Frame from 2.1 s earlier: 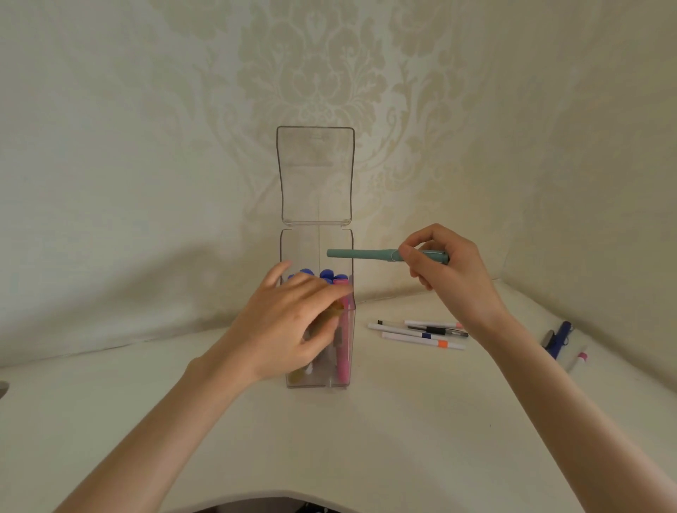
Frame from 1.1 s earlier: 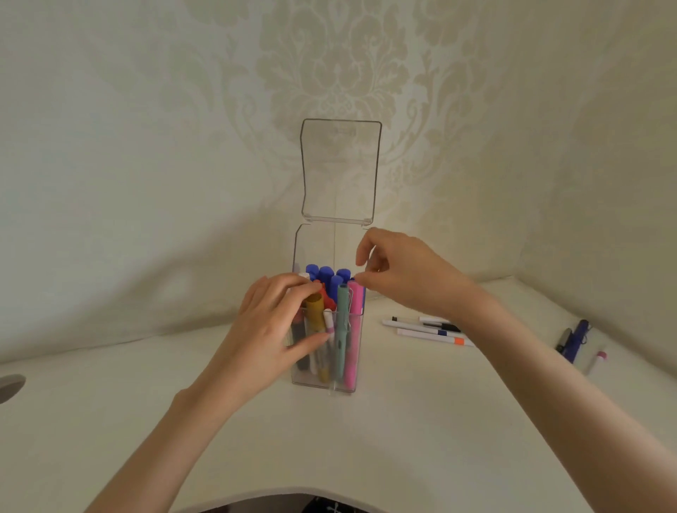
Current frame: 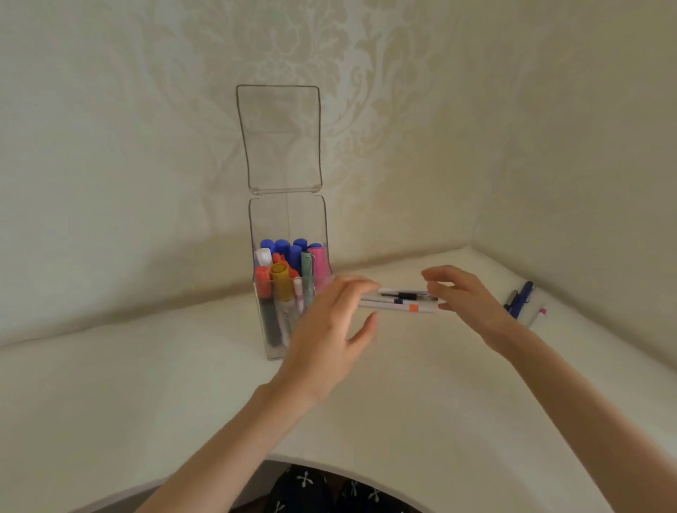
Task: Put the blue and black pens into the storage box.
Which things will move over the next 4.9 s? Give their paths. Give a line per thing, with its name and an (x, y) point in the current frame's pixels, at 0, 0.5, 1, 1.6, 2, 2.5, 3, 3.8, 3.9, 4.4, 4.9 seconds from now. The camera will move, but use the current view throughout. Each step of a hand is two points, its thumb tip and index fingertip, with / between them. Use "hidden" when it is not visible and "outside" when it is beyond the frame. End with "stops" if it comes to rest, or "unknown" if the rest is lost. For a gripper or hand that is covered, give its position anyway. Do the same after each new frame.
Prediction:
blue pen: (520, 301) (521, 304) (482, 287) (403, 275) (317, 187) (275, 222) (305, 313) stops
dark pen with silver cap: (509, 304) (509, 304) (496, 301) (441, 308) (420, 290) (372, 232) (375, 237) (318, 265) (317, 265) (315, 275) (315, 275)
white marker with pink band: (535, 318) (535, 318) (496, 307) (453, 295) (427, 288) (383, 248) (381, 252) (323, 285) (323, 287) (320, 309) (320, 309)
left hand: (377, 312)/(377, 285) (430, 305)/(437, 292) (431, 305)/(435, 296) (396, 256)/(397, 256) (318, 165)/(291, 130) (274, 197)/(247, 144) (289, 306)/(265, 244) (293, 305)/(263, 246) (293, 307)/(263, 247) (311, 307)/(297, 267) (386, 316)/(397, 296)
right hand: (428, 285)/(418, 277) (504, 296)/(536, 303) (492, 307)/(494, 313) (432, 311)/(422, 307) (410, 272)/(399, 276) (376, 212)/(362, 209) (385, 214)/(374, 218) (318, 258)/(327, 263) (315, 258)/(326, 270) (363, 265)/(328, 242) (466, 300)/(449, 286)

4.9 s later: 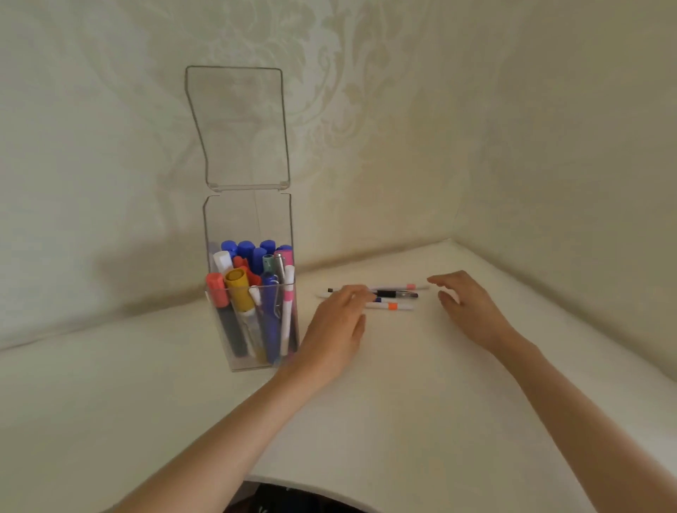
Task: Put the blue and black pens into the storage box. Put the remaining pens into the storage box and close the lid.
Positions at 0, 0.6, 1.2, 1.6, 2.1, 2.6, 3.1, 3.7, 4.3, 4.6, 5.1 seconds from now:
white marker with peach band: (398, 287) (406, 292) (440, 263) (379, 200) (306, 217) (280, 256) hidden hidden hidden hidden hidden
black gel pen: (374, 292) (383, 297) (387, 273) (278, 199) (186, 248) (177, 252) (208, 248) (314, 202) (260, 248) (262, 254) (260, 324)
white marker with orange band: (376, 305) (384, 306) (381, 272) (256, 190) (178, 246) (171, 247) (199, 244) (178, 229) (198, 254) (197, 257) (197, 260)
white marker with blue band: (362, 298) (370, 303) (371, 293) (251, 250) (180, 292) (182, 299) (183, 300) (171, 273) (187, 290) (186, 293) (182, 297)
left hand: (362, 316)/(374, 295) (381, 304)/(369, 293) (380, 290)/(373, 296) (286, 210)/(300, 214) (216, 256)/(210, 278) (214, 258)/(205, 283) (217, 254)/(226, 266) (194, 238)/(183, 262) (215, 258)/(214, 275) (218, 257)/(215, 275) (213, 262)/(212, 279)
right hand: (445, 295)/(428, 282) (409, 298)/(404, 294) (449, 271)/(451, 270) (387, 199)/(381, 197) (309, 191)/(322, 199) (263, 243)/(283, 244) (250, 220)/(244, 222) (352, 161)/(370, 139) (286, 207)/(295, 178) (290, 205)/(302, 188) (274, 245)/(286, 267)

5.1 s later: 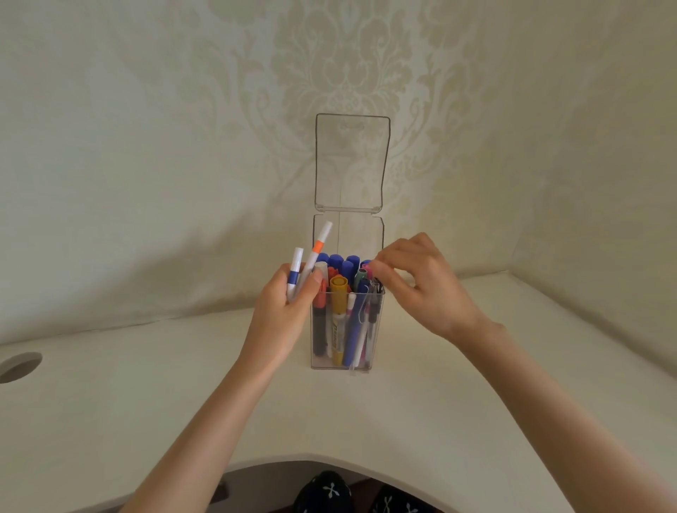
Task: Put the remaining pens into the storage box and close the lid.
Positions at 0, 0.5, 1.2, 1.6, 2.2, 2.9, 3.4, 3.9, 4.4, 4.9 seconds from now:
white marker with orange band: (309, 265) (357, 247) (363, 243) (329, 327) stops
white marker with blue band: (290, 295) (315, 277) (288, 284) (295, 279) (324, 257) (356, 249) (331, 265) hidden hidden hidden
left hand: (321, 268)/(316, 283) (342, 256)/(356, 257) (324, 270)/(326, 268) (325, 266)/(323, 273) (345, 267)/(343, 246) (335, 310)/(317, 253) (324, 303)/(314, 251) (322, 233)/(300, 200) (308, 192)/(321, 149) (329, 322)/(315, 253)
right hand: (375, 259)/(378, 278) (367, 218)/(361, 215) (369, 214)/(391, 192) (329, 280)/(322, 292) (345, 224)/(336, 235) (383, 218)/(373, 222) (319, 260)/(321, 248) (399, 195)/(392, 182) (416, 147)/(390, 142) (379, 287)/(392, 240)

